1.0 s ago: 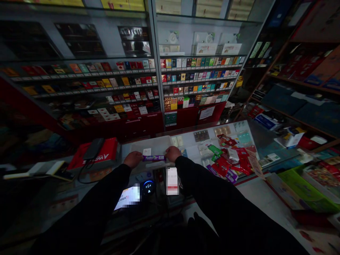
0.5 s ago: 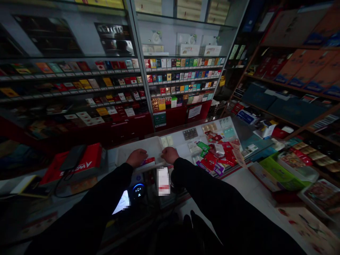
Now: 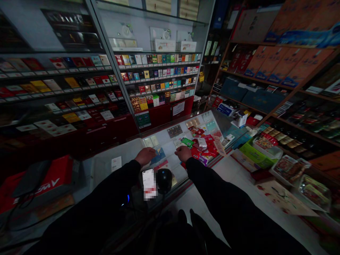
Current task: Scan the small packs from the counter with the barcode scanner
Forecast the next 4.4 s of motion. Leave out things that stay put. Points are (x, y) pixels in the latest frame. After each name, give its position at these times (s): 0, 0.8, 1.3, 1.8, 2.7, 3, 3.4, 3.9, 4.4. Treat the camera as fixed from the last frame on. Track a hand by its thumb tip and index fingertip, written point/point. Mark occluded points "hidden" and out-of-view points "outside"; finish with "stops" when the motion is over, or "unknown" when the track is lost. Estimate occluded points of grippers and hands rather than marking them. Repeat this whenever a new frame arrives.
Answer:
small red and blue pack: (185, 163) (185, 163) (185, 164) (181, 165) (161, 160) (160, 160) (146, 159) (128, 163) (131, 166)
left hand: (156, 154)/(156, 154) (179, 160)/(180, 158) (182, 162)/(180, 161) (176, 162)/(178, 161) (155, 159)/(157, 156) (154, 159)/(155, 156) (139, 159)/(139, 157) (118, 165)/(117, 164) (120, 165)/(119, 163)
right hand: (176, 153)/(177, 152) (193, 169)/(192, 168) (188, 170)/(189, 169) (186, 169)/(186, 165) (169, 162)/(169, 158) (167, 160)/(167, 157) (154, 157)/(153, 154) (133, 162)/(134, 157) (132, 164)/(134, 161)

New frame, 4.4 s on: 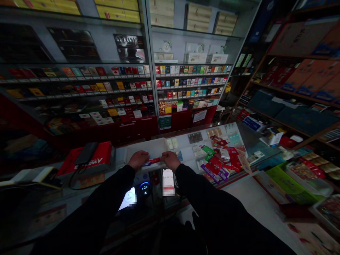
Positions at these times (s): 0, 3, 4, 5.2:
left hand: (150, 156)/(149, 155) (180, 176)/(176, 174) (184, 170)/(180, 169) (190, 156)/(188, 156)
right hand: (160, 158)/(161, 156) (207, 180)/(205, 178) (213, 169)/(211, 168) (211, 180)/(212, 180)

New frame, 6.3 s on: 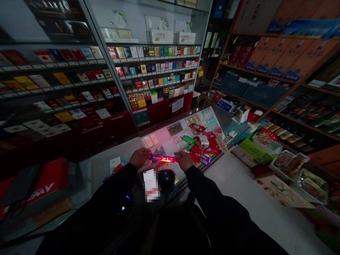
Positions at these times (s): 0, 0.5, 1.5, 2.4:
purple stick pack: (163, 159) (160, 162) (136, 158) (126, 170)
left hand: (152, 157)/(151, 154) (148, 160)/(148, 156) (124, 157)/(125, 155) (120, 160)/(119, 160)

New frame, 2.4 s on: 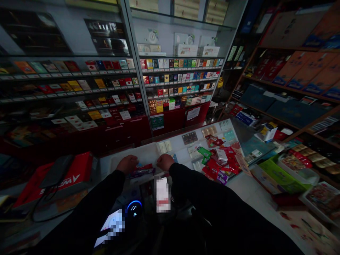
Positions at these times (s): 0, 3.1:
green snack packet: (205, 152) (195, 154)
left hand: (139, 161)/(138, 161) (188, 151)/(186, 151)
right hand: (158, 165)/(158, 166) (201, 154)/(203, 155)

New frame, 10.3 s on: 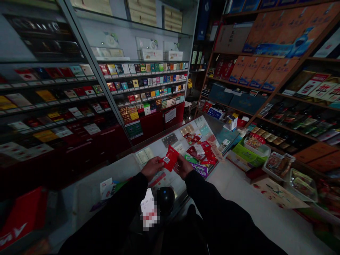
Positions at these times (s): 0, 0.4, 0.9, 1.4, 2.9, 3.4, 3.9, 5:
red snack packet: (171, 159) (172, 164) (171, 170) (170, 169) (127, 181) stops
left hand: (166, 164)/(162, 163) (163, 166)/(160, 165) (161, 173)/(159, 168) (160, 172)/(159, 167) (113, 175)/(110, 176) (152, 163)/(150, 162) (181, 159)/(181, 158) (190, 164)/(189, 161)
right hand: (179, 155)/(176, 159) (177, 159)/(176, 160) (178, 165)/(180, 163) (179, 167)/(180, 165) unknown

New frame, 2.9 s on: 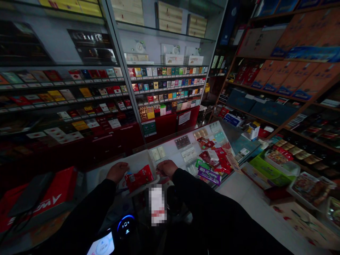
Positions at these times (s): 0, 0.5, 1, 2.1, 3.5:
purple stick pack: (209, 174) (209, 174) (209, 174) (212, 167) (187, 164)
left hand: (130, 165)/(128, 166) (167, 159)/(164, 158) (195, 161)/(194, 160) (203, 167)/(201, 165) (176, 165)/(175, 162)

